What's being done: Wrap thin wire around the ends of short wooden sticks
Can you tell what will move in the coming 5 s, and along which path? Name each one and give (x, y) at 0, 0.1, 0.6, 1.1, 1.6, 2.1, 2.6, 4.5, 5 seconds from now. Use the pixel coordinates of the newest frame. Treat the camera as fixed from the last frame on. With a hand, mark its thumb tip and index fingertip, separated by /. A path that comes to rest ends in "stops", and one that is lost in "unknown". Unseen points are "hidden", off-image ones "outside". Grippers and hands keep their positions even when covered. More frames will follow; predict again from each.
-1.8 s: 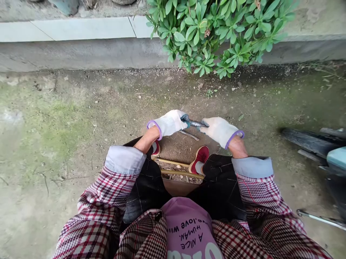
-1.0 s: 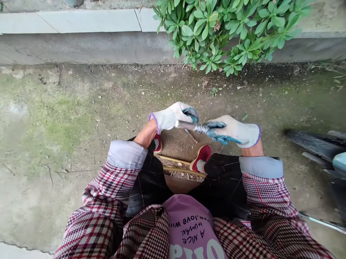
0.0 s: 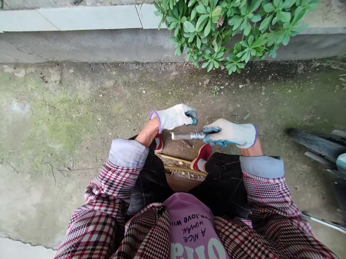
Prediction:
thick wooden stick wrapped with silver wire: (198, 135) (197, 132) (212, 103) (203, 119) (197, 133) (212, 106) (200, 126) (198, 131) (210, 108)
thin short brown stick: (185, 142) (181, 139) (180, 140) (180, 140) (180, 140) (179, 140) (178, 139) (174, 140) (174, 139)
left hand: (192, 122)/(195, 124) (189, 121)/(192, 124) (200, 119)/(201, 119) unknown
right hand: (203, 142)/(206, 142) (202, 135)/(207, 137) (210, 109)/(212, 113) (204, 129)/(209, 128) (202, 137)/(207, 137) (211, 112)/(210, 115) (202, 131)/(206, 132) (202, 138)/(209, 137) (209, 115)/(214, 117)

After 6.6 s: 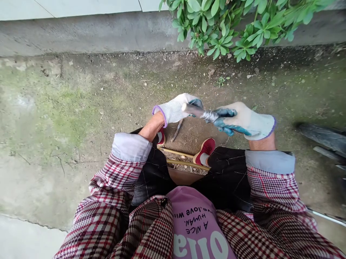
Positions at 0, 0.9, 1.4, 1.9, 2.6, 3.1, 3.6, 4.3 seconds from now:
thick wooden stick wrapped with silver wire: (209, 116) (221, 90) (199, 126) (216, 96) (201, 122) (216, 94) (201, 126) (212, 100)
thin short brown stick: (177, 130) (176, 130) (174, 131) (174, 129) (172, 128) (171, 127) stops
right hand: (212, 124)/(216, 123) (218, 96)/(222, 102) (204, 132)/(211, 132) (214, 104)/(222, 107) (206, 127)/(212, 128) (214, 101)/(220, 106) (205, 131)/(212, 131) (210, 109)/(220, 111)

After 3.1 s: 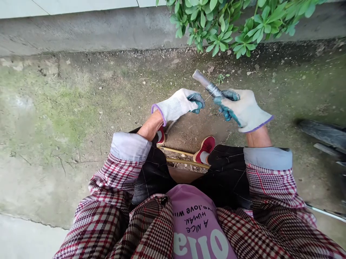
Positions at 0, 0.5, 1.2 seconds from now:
thick wooden stick wrapped with silver wire: (215, 91) (200, 124) (211, 98)
right hand: (213, 98)/(220, 103) (205, 129)/(212, 129) (210, 107)/(220, 109)

